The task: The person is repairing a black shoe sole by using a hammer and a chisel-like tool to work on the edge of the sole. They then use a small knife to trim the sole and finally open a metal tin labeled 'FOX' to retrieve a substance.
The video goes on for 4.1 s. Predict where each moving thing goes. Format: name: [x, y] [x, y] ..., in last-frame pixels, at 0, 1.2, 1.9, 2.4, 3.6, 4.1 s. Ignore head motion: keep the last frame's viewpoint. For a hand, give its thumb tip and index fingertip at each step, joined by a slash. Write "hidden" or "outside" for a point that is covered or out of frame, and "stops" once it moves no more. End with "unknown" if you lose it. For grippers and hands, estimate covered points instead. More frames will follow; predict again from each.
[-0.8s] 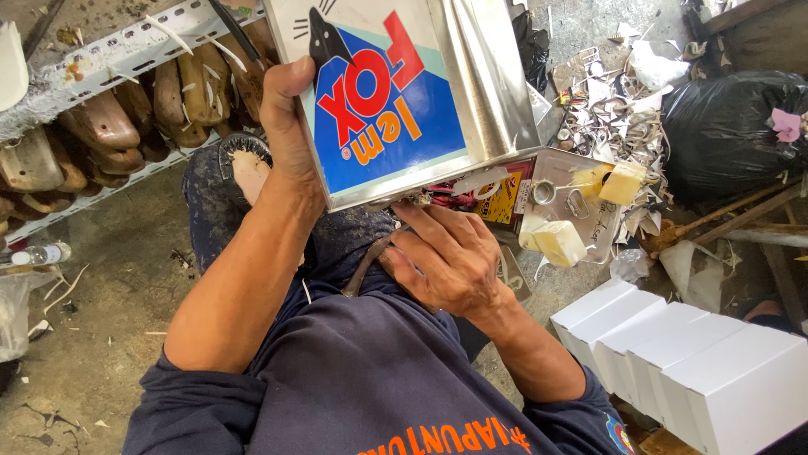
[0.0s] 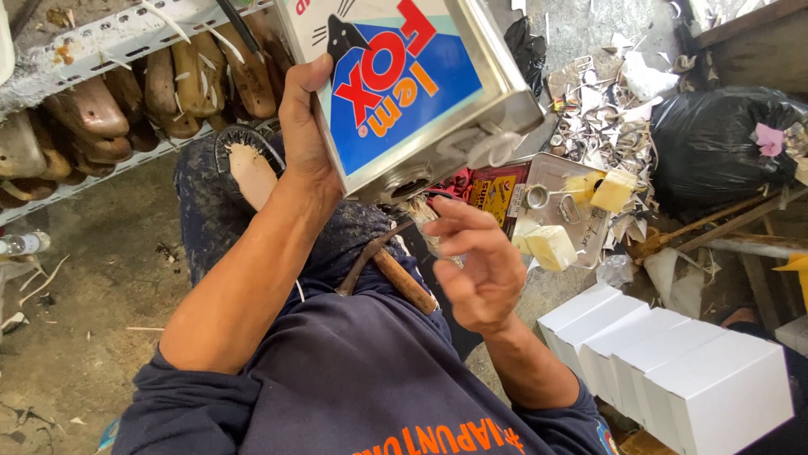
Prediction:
left hand: [325, 64]/[360, 57] [328, 67]/[368, 57] [328, 71]/[372, 63] [305, 61]/[342, 48] [314, 69]/[352, 54] [322, 74]/[357, 63]
right hand: [440, 257]/[444, 249] [389, 242]/[402, 240] [388, 231]/[403, 233] [505, 235]/[502, 221] [459, 255]/[460, 248] [388, 235]/[405, 233]

